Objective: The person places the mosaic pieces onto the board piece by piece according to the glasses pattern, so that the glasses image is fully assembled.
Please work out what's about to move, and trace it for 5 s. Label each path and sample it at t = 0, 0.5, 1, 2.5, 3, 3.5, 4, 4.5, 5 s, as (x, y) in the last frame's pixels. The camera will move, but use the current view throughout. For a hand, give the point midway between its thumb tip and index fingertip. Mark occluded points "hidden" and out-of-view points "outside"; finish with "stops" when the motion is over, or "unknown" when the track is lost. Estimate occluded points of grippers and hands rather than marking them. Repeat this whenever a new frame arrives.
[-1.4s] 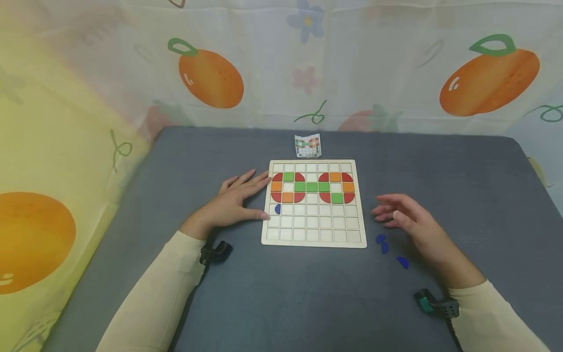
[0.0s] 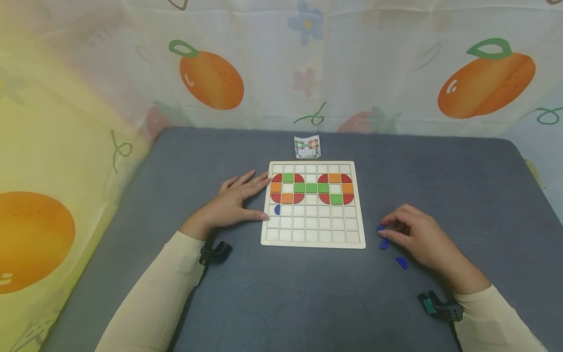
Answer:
blue semicircle mosaic piece: (381, 229) (377, 228) (375, 222) (278, 222) stops
right hand: (374, 229) (372, 228) (369, 224) (273, 223) (269, 223) (270, 224) (280, 211) (322, 199) (367, 199)

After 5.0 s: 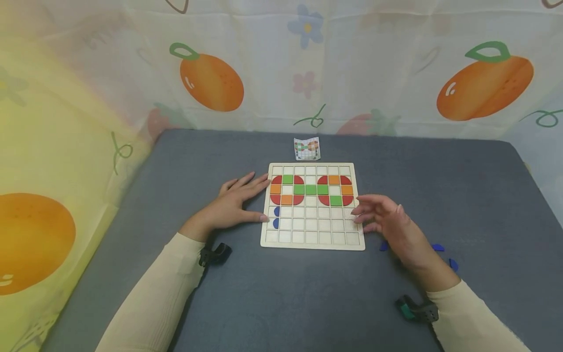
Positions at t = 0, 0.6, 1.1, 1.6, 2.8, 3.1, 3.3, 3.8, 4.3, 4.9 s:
blue semicircle mosaic piece: (384, 246) (384, 246) (386, 239) (389, 231) (388, 236) (390, 233) (388, 232) (380, 230) (365, 229) (322, 235)
right hand: (366, 201) (373, 233) (371, 242) (377, 233) (381, 236) (384, 233) (382, 234) (374, 232) (359, 232) (318, 236)

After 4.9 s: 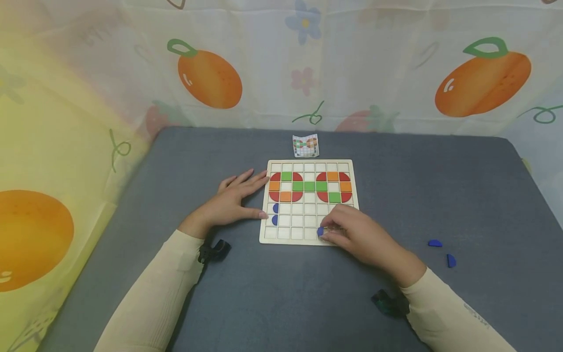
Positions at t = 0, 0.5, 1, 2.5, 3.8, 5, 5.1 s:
blue semicircle mosaic piece: (320, 232) (287, 232) (284, 233) stops
right hand: (317, 233) (283, 232) (278, 232) stops

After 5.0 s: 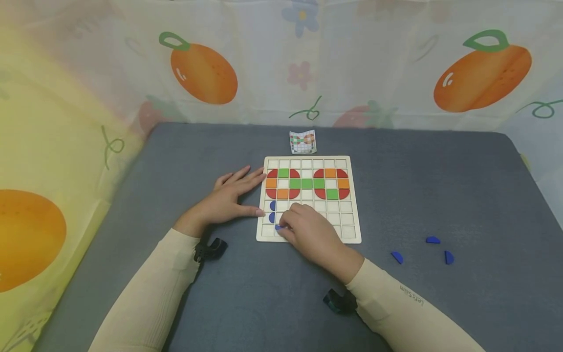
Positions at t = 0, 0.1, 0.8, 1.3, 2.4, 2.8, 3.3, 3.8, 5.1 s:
blue semicircle mosaic piece: (397, 257) (397, 257) (397, 257) (397, 257) (397, 257) (397, 257) (395, 253) (390, 250) (383, 237)
right hand: (274, 230) (274, 229) (288, 198) (334, 188) (396, 223) (387, 248) (386, 254) (384, 251) (376, 240)

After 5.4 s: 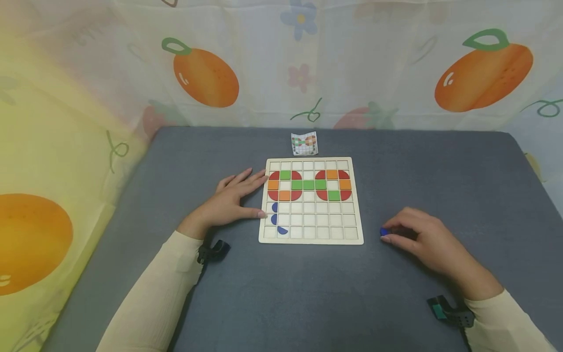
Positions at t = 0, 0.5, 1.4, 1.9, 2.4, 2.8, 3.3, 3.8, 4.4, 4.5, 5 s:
blue semicircle mosaic piece: (384, 232) (384, 231) (373, 218) (351, 206) (346, 207) stops
right hand: (376, 234) (376, 233) (365, 221) (344, 209) (344, 209) (344, 211) (366, 191) (417, 192) (427, 221) (426, 227) (428, 240)

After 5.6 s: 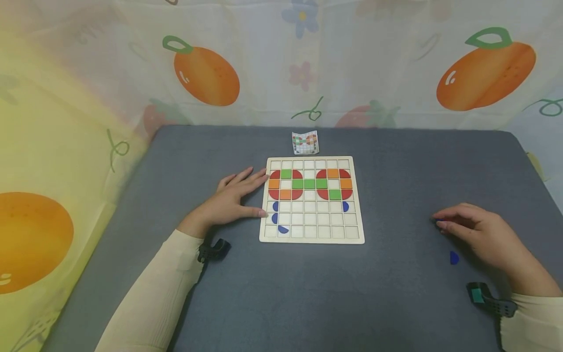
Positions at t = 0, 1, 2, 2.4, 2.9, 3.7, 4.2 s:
blue semicircle mosaic piece: (439, 224) (399, 213) (351, 217) stops
right hand: (428, 221) (390, 214) (342, 221) (348, 220) (346, 222) (363, 203) (426, 197)

